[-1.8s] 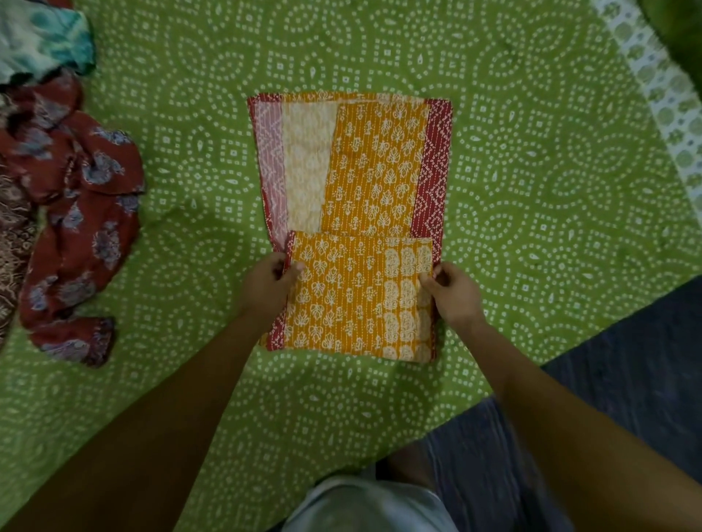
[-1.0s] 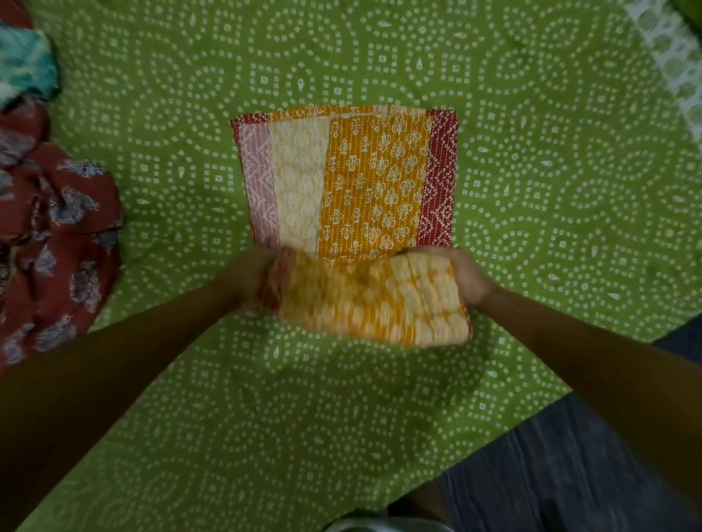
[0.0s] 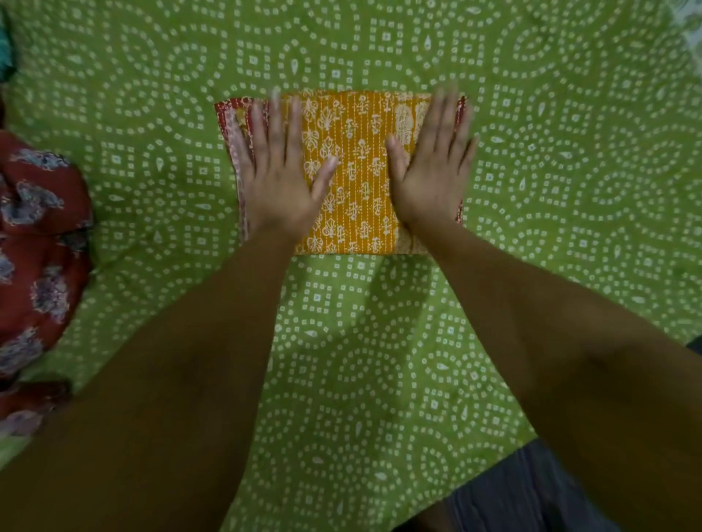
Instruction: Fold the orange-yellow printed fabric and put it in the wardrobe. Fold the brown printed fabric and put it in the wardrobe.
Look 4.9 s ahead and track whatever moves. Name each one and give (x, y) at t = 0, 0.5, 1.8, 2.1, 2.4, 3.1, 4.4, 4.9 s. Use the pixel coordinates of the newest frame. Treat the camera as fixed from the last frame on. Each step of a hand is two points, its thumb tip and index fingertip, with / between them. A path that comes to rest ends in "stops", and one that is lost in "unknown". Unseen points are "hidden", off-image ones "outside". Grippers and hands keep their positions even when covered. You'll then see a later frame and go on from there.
orange-yellow printed fabric: (349, 173) (352, 153) hidden hidden hidden hidden hidden hidden
left hand: (331, 155)/(290, 106) (224, 202)/(165, 170) unknown
right hand: (396, 136)/(444, 102) (409, 139)/(405, 127) unknown

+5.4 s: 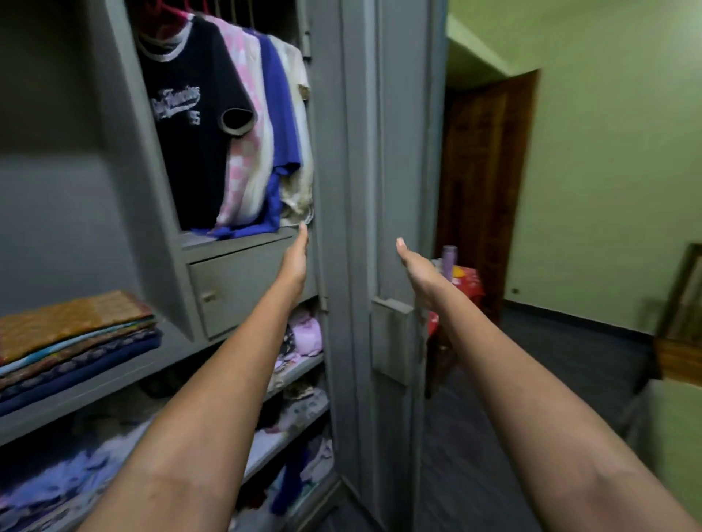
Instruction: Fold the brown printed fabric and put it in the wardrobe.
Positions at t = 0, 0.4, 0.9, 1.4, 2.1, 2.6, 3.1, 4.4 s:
left hand: (305, 226)/(312, 235) (486, 225)/(481, 237) (567, 206)/(559, 216) (589, 198)/(588, 205) (639, 178)/(635, 187) outside outside outside
right hand: (395, 240)/(398, 251) (625, 260)/(624, 276) (698, 234)/(696, 247) (674, 209)/(679, 224) outside outside outside outside

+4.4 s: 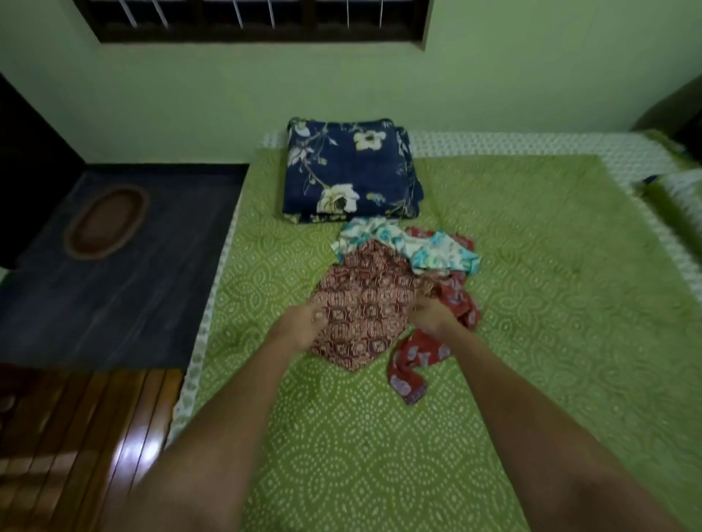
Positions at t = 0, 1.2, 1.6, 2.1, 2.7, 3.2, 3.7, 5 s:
brown printed fabric: (365, 305) (352, 300) (325, 278) (357, 270) (361, 224) (354, 234) (353, 233) (345, 281)
left hand: (326, 315)/(321, 308) (335, 279)/(335, 279) (223, 138)/(229, 153) (280, 195)/(249, 161) (269, 80)/(353, 132) (171, 10)/(313, 91) (137, 193)/(141, 205) (166, 274)/(177, 274)
right hand: (407, 312)/(405, 317) (364, 290)/(361, 272) (462, 250)/(456, 249) (456, 147)/(442, 153) (420, 107)/(414, 61) (434, 218)/(365, 263) (454, 161)/(441, 184) (456, 296)/(460, 268)

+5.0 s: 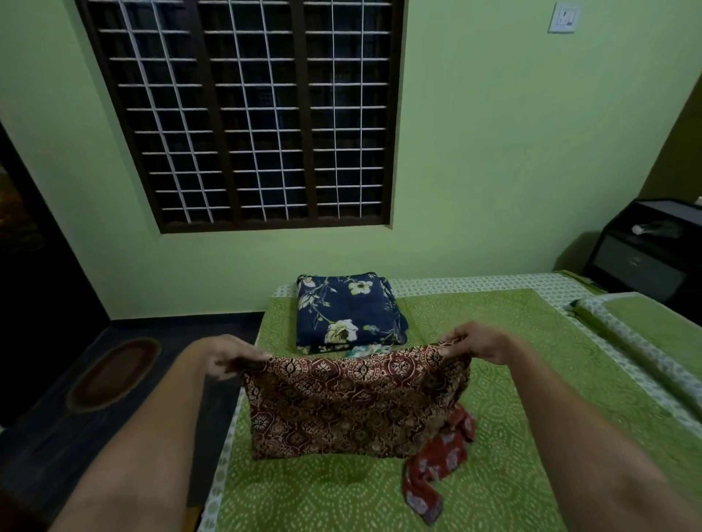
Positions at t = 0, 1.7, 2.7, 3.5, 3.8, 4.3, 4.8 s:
brown printed fabric: (353, 400) (423, 306) (353, 353) (351, 488) (353, 516) stops
left hand: (267, 360)/(267, 363) (408, 172)/(409, 156) (307, 299)/(304, 287) outside outside (333, 503)/(309, 491) (339, 505)/(329, 510)
right hand: (437, 358)/(437, 348) (394, 164)/(394, 162) (393, 291)/(402, 290) outside outside/(377, 523) (378, 505)/(400, 490) (373, 498)/(384, 505)

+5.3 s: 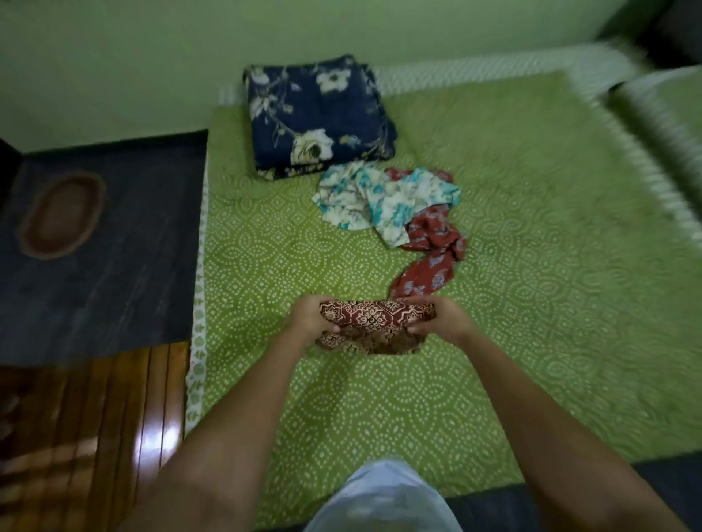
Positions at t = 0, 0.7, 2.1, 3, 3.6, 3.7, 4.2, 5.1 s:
brown printed fabric: (373, 325) outside hidden hidden hidden hidden hidden hidden
left hand: (340, 329)/(336, 300) outside unknown
right hand: (413, 336)/(410, 307) outside unknown

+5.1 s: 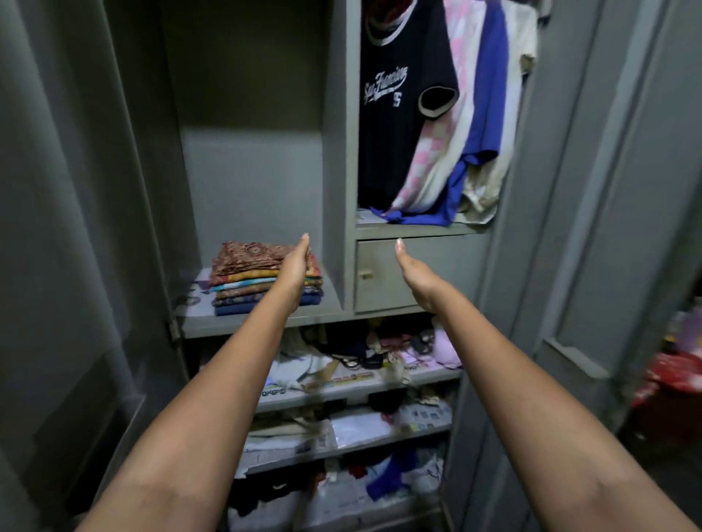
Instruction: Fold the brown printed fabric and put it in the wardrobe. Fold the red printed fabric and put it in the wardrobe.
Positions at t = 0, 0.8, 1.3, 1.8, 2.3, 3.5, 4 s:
left hand: (308, 238)/(311, 247) outside outside outside outside unknown
right hand: (396, 242)/(399, 258) outside unknown

